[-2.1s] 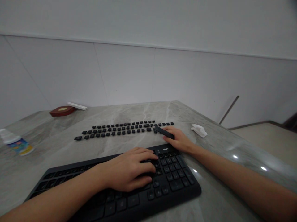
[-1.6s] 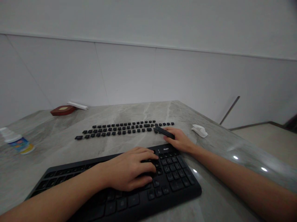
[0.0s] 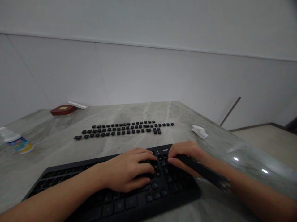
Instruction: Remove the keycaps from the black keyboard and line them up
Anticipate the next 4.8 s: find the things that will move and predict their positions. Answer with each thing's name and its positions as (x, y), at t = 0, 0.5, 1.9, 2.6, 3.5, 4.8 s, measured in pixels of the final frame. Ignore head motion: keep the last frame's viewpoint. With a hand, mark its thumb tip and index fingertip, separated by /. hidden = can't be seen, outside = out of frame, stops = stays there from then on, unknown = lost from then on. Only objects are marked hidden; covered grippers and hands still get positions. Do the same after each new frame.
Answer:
black keycap puller: (200, 170) (193, 181) (167, 152) (170, 147) (187, 147) (172, 137)
black keycap: (163, 163) (163, 163) (164, 164) hidden (170, 158) hidden
left hand: (149, 181)/(155, 176) (149, 181)/(154, 177) (149, 182)/(155, 176) (166, 170)/(164, 169) (164, 162)/(169, 161) (160, 145)/(160, 137)
right hand: (170, 161)/(170, 166) (169, 164)/(173, 169) (167, 160)/(165, 163) (168, 161)/(167, 163) (172, 151)/(169, 154) (168, 136)/(164, 134)

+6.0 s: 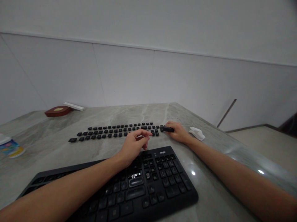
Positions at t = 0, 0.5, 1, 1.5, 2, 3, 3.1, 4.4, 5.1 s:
black keycap puller: (168, 129) (167, 130) (167, 130) (175, 124) (204, 178) (193, 183) (190, 174) (170, 160) (176, 147)
left hand: (149, 139)/(151, 137) (149, 139)/(151, 137) (149, 140)/(151, 138) (150, 140)/(152, 138) (157, 161)/(167, 161) (153, 164)/(163, 170) (153, 163)/(162, 167) (152, 162)/(161, 166) (155, 164)/(168, 165)
right hand: (167, 131)/(165, 133) (167, 132)/(163, 133) (168, 133)/(162, 133) (169, 124)/(168, 127) (174, 165)/(180, 170) (171, 161)/(171, 166) (169, 160)/(173, 166) (176, 164)/(163, 157) (168, 156)/(167, 156)

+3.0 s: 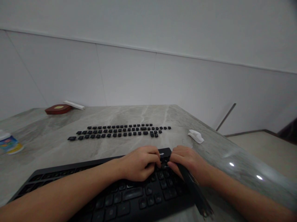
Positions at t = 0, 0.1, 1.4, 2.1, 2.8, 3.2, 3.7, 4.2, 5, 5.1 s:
black keycap puller: (191, 185) (187, 177) (169, 161) (174, 149) (183, 149) (184, 155) (184, 154) (189, 154) (195, 154) (195, 156)
black keycap: (165, 166) (165, 166) hidden (168, 165) hidden hidden hidden hidden (169, 158) (168, 156)
left hand: (152, 165)/(161, 171) (151, 164)/(160, 169) (151, 163)/(159, 167) (153, 165)/(167, 167) (161, 174)/(174, 173) (160, 173)/(177, 172) (160, 173)/(175, 172) (162, 173)/(175, 175) (160, 162)/(168, 151) (160, 163)/(166, 150)
right hand: (169, 163)/(170, 168) (168, 161)/(172, 168) (174, 166)/(162, 158) (167, 157)/(165, 158) (167, 160)/(181, 172) (165, 161)/(179, 172) (168, 163)/(180, 173) (173, 165)/(183, 175) (174, 158)/(187, 171) (173, 156)/(185, 169)

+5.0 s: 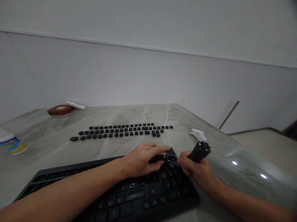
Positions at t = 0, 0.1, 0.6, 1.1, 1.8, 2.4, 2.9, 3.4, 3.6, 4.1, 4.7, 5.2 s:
black keycap puller: (198, 154) (199, 156) (200, 160) (200, 159) (174, 155) (170, 123) (172, 123) (169, 128) (167, 129) (174, 123) (170, 126) (170, 126)
black keycap: (172, 158) (171, 156) hidden hidden hidden hidden (168, 132) (167, 131) (168, 131) (171, 130) (170, 131) (168, 131)
left hand: (162, 162)/(171, 151) (162, 163)/(168, 150) (159, 154)/(165, 151) (162, 157)/(166, 152) (164, 160)/(172, 151) (152, 150)/(162, 135) (148, 150)/(160, 135) (147, 151)/(160, 136) (147, 151)/(160, 136) (146, 151)/(160, 137) stops
right hand: (177, 158)/(190, 171) (175, 156)/(189, 169) (175, 151)/(174, 164) (176, 149)/(184, 164) (163, 159)/(165, 164) (171, 129)/(173, 134) (171, 128)/(171, 132) (169, 131)/(170, 135) (168, 131)/(170, 135) (173, 126)/(173, 129) (171, 129)/(171, 131) (170, 130)/(170, 132)

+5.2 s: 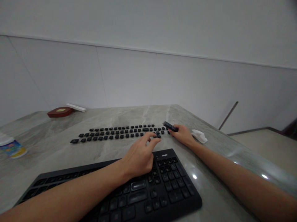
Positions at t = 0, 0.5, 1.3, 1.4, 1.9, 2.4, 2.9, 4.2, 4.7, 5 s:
black keycap puller: (171, 127) (169, 126) (200, 119) (208, 132) (202, 180) (206, 193) (211, 199) (175, 158) (174, 165) (174, 158)
left hand: (148, 153)/(161, 141) (149, 153)/(162, 141) (151, 156)/(161, 154) (153, 158)/(162, 160) (157, 162)/(166, 166) (157, 164)/(165, 169) (157, 165)/(165, 169) (157, 164)/(164, 169) (158, 165)/(162, 170) (158, 164)/(167, 169)
right hand: (170, 131)/(171, 133) (169, 130)/(169, 134) (186, 117)/(178, 127) (189, 130)/(181, 140) (174, 160)/(181, 168) (178, 166)/(191, 175) (179, 170)/(191, 179) (177, 164)/(173, 162) (179, 168)/(182, 174) (178, 168)/(179, 173)

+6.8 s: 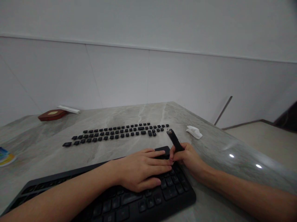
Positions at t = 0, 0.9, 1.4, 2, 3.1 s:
black keycap puller: (175, 141) (190, 141) (189, 148) (190, 145) (192, 145)
right hand: (174, 159)/(171, 159) (173, 145)/(172, 159) (166, 159)/(169, 163) (167, 154)/(180, 163) (171, 156)/(182, 163)

